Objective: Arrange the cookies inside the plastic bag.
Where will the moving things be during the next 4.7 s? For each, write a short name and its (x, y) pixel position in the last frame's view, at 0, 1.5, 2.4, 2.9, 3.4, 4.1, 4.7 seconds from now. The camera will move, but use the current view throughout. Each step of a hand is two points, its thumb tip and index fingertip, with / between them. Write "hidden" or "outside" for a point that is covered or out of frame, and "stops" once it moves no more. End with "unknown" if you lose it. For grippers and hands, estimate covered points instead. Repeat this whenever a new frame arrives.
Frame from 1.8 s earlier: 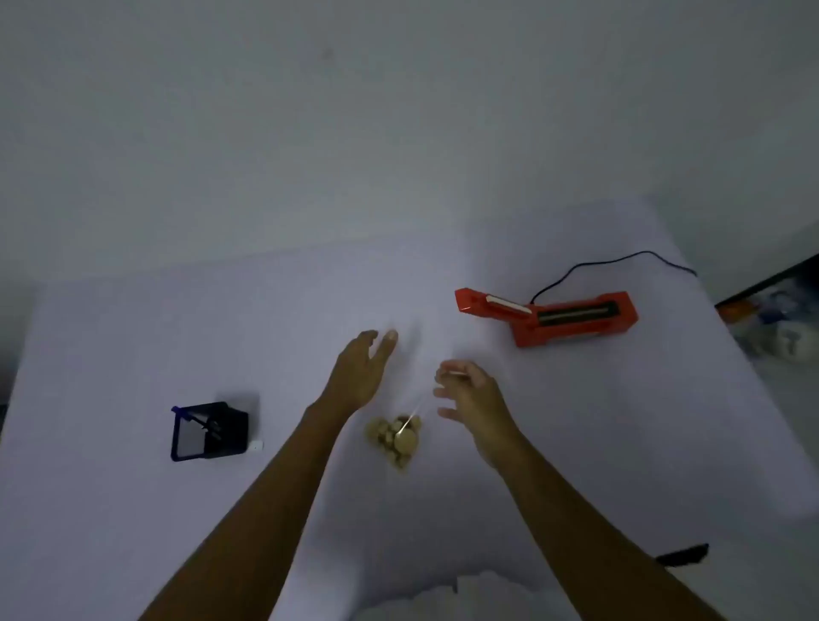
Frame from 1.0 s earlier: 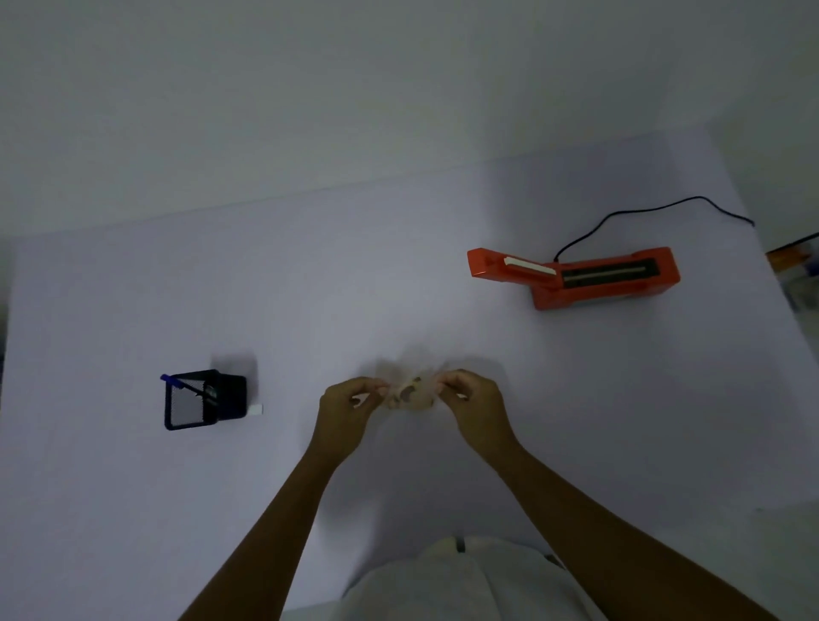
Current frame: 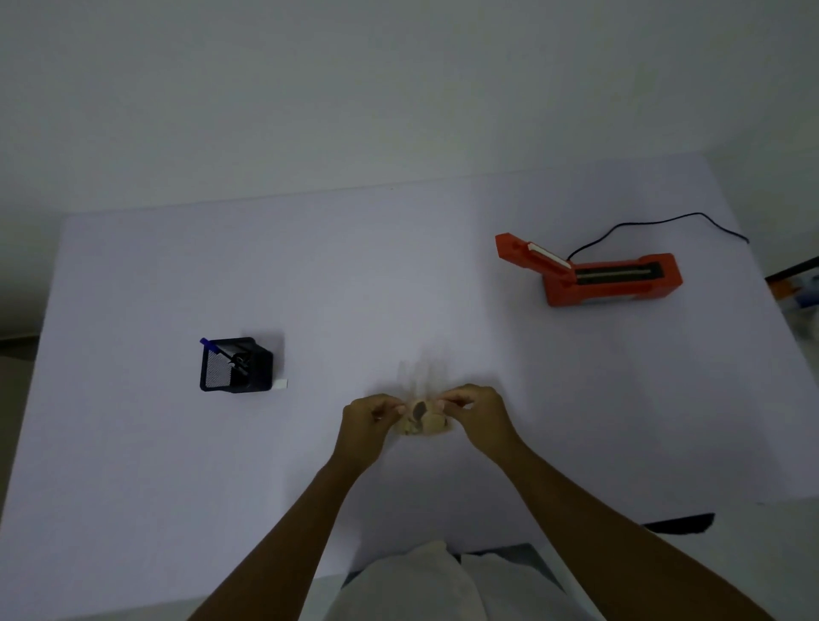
clear plastic bag of cookies: (424, 412) (420, 398) (427, 403) (422, 387) (423, 389) (423, 405) (420, 402)
left hand: (402, 409)/(406, 411) (394, 393)/(396, 385) (416, 413)/(411, 388) (453, 389)/(418, 374) (449, 405)/(417, 373) (445, 409)/(413, 380) (416, 403)/(406, 388)
right hand: (441, 406)/(439, 402) (436, 386)/(454, 381) (436, 376)/(427, 367) (405, 354)/(394, 356) (415, 317)/(402, 320) (409, 360)/(395, 369) (406, 323)/(392, 333)

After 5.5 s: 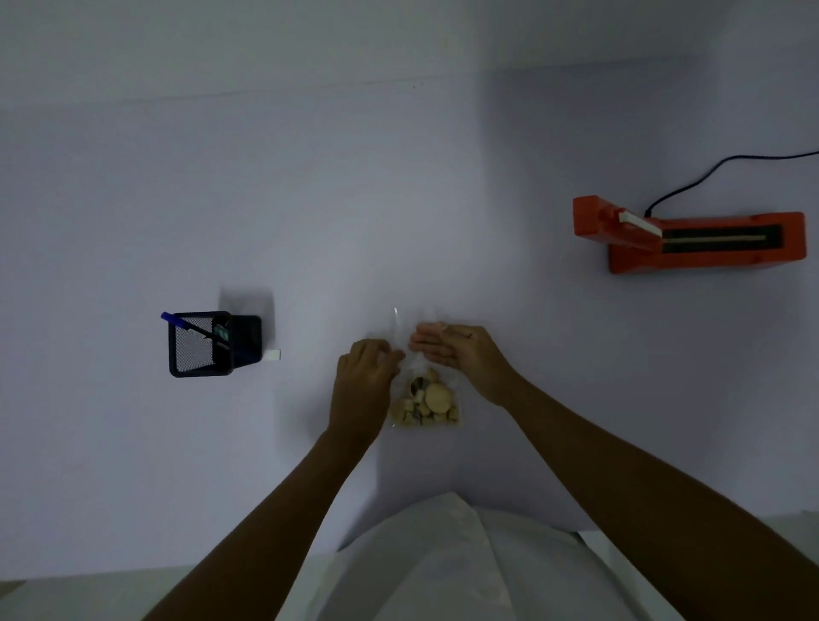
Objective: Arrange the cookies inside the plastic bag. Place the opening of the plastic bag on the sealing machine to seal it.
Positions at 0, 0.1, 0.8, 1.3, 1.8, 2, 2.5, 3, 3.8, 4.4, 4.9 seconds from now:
clear plastic bag of cookies: (426, 389) (425, 388) (430, 385) (425, 382) (429, 395) (423, 432) (449, 489) (610, 436) (754, 325) (749, 320) (746, 321)
orange heat sealer with hinged arm: (686, 239) (686, 239) (686, 239) (686, 239) (686, 239) (686, 239) (686, 239) (686, 239) (686, 239) (686, 239) (743, 239)
left hand: (398, 374)/(396, 355) (402, 377)/(402, 353) (422, 359)/(392, 354) (401, 354)/(406, 363) (408, 364)/(415, 372) (390, 390)/(398, 394) (399, 435)/(426, 432) (575, 383)/(598, 383) (712, 291)/(727, 301) (648, 271)/(607, 269) (640, 241)/(652, 194)
right hand: (439, 325)/(417, 329) (442, 322)/(419, 324) (459, 319)/(444, 310) (448, 328)/(443, 314) (436, 382)/(440, 356) (433, 402)/(434, 395) (490, 461)/(474, 454) (667, 413)/(638, 418) (798, 311)/(780, 313) (782, 304)/(772, 308) (779, 305)/(769, 309)

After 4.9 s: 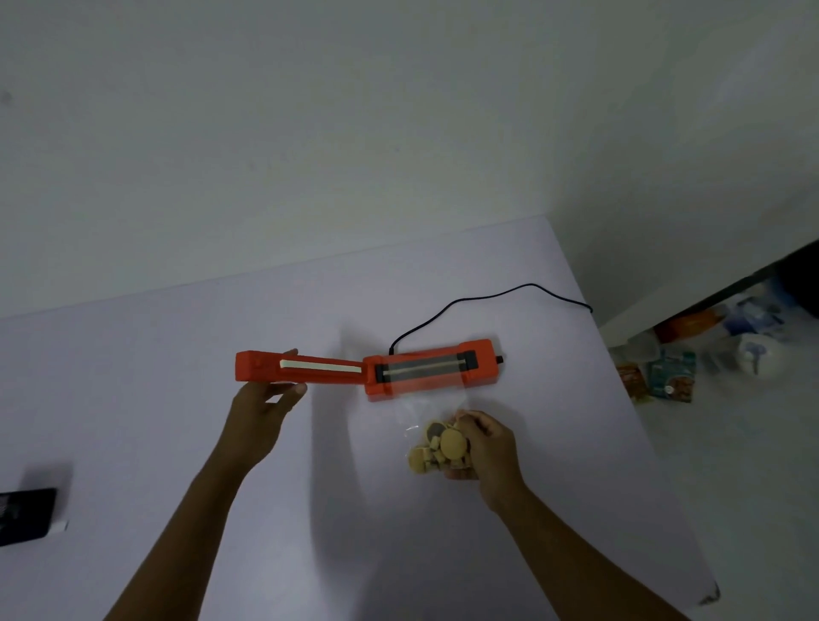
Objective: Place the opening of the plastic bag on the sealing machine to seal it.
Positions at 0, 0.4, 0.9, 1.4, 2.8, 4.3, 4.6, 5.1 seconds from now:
orange heat sealer with hinged arm: (384, 373) (403, 370) (423, 362) (436, 358) (432, 364) (433, 367) (436, 361) (397, 375)
left hand: (301, 386)/(297, 352) (339, 372)/(343, 346) (397, 359)/(396, 329) (430, 359)/(429, 331) (450, 362)/(440, 357) (441, 364)/(441, 352) (414, 364)/(418, 334) (320, 365)/(318, 354)

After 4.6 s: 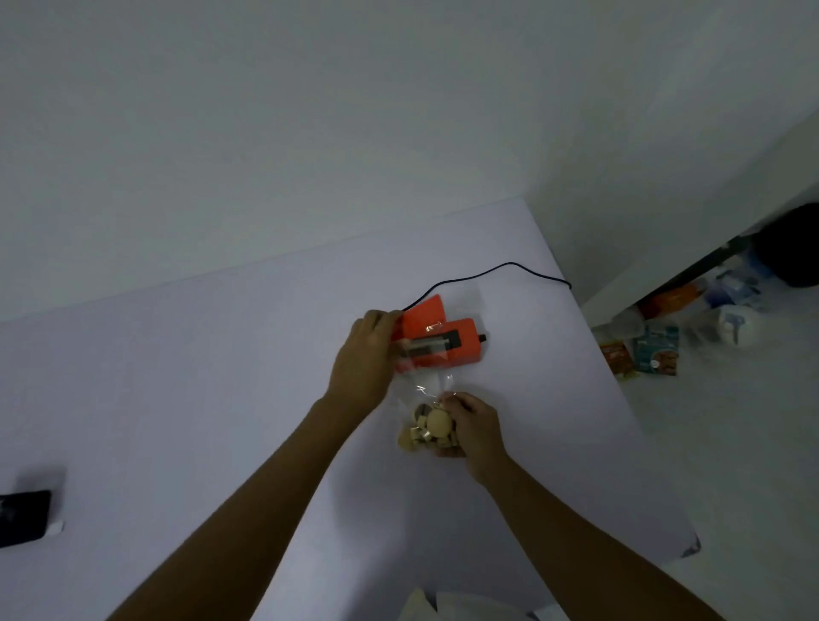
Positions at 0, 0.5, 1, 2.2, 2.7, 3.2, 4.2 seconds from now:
clear plastic bag of cookies: (427, 417) (427, 414) (427, 413) (430, 415) (417, 412) (416, 409) (428, 381)
orange heat sealer with hinged arm: (418, 339) (381, 354) (367, 356) stops
left hand: (397, 343)/(399, 314) (304, 348)/(302, 338) (266, 363)/(284, 359) (392, 381)/(405, 382) (390, 371)/(401, 375) (386, 360)/(396, 365) (410, 337)/(417, 347)
right hand: (441, 398)/(436, 404) (440, 397)/(436, 405) (439, 398)/(435, 402) (448, 381)/(436, 392) (452, 354)/(454, 318) (444, 365)/(451, 332) (453, 361)/(453, 339)

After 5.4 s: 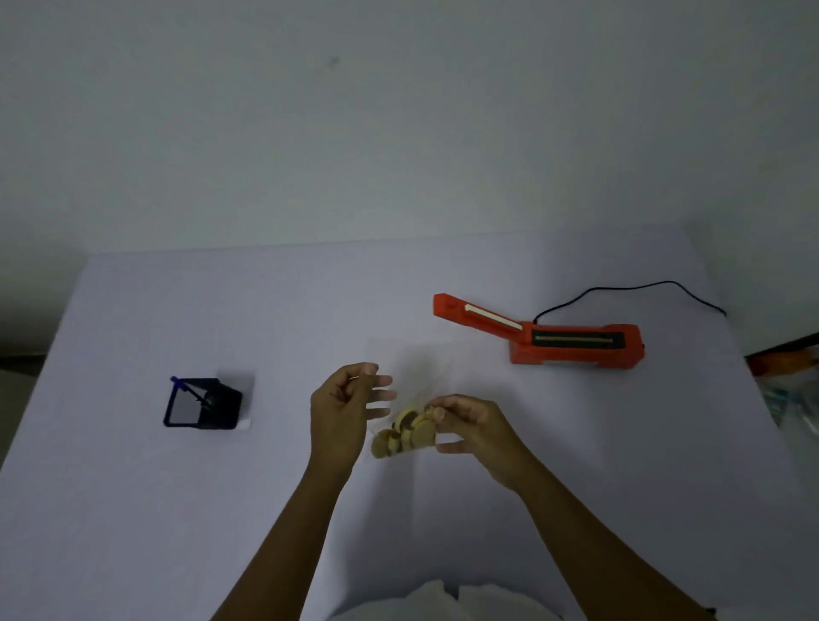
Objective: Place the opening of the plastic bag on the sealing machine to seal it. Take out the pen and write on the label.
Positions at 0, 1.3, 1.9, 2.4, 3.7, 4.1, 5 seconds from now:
clear plastic bag of cookies: (406, 424) (378, 430) (391, 431) stops
blue marker pen: (189, 389) (189, 389) (189, 389) (189, 389) (136, 394) (148, 413) (203, 436)
black mesh pen holder: (203, 403) (203, 403) (203, 403) (225, 402) (176, 396) (168, 404) (154, 403)
small blue pen cap: hidden hidden hidden hidden (162, 364) (147, 370) (166, 462)
left hand: (368, 373)/(379, 371) (340, 424)/(325, 410) (216, 414)/(210, 399) (172, 425)/(155, 374) (132, 424)/(126, 379) (126, 436)/(121, 390) (152, 454)/(124, 493)
right hand: (436, 410)/(427, 407) (385, 432)/(389, 428) (292, 424)/(289, 414) (212, 416)/(214, 408) (135, 384)/(131, 382) (149, 398)/(130, 391) (190, 427)/(177, 449)

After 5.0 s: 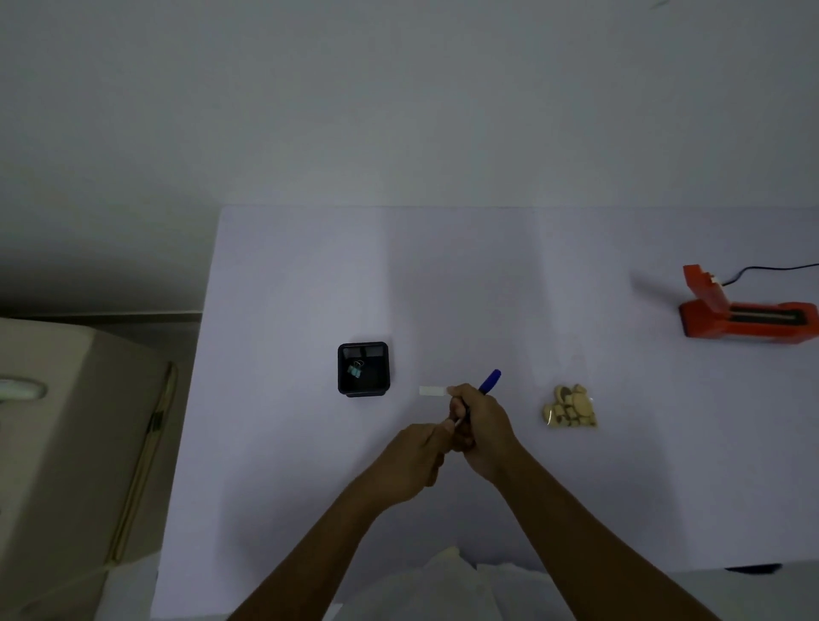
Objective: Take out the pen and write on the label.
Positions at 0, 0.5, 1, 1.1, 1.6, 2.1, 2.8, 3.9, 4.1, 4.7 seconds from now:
blue marker pen: (472, 402) (513, 390) (477, 399) (485, 396) (491, 388) (487, 384) (455, 395) (449, 391) (446, 395) (440, 394)
small blue pen cap: (452, 428) (358, 421) (362, 421) stops
left hand: (453, 420)/(442, 459) (354, 423)/(357, 435) (371, 424)/(365, 420) (384, 426)/(374, 416) (418, 412)/(431, 383) (419, 404)/(429, 388) (422, 396)/(429, 389) (427, 397)/(421, 390) (426, 398)/(422, 386) (419, 400)/(420, 408)
right hand: (448, 393)/(462, 415) (495, 376)/(497, 397) (462, 379)/(448, 403) (469, 377)/(452, 394) (468, 378)/(459, 379) (466, 371)/(460, 377) (448, 398)/(444, 386) (440, 391)/(444, 383) (439, 392)/(438, 385) (445, 397)/(434, 384)

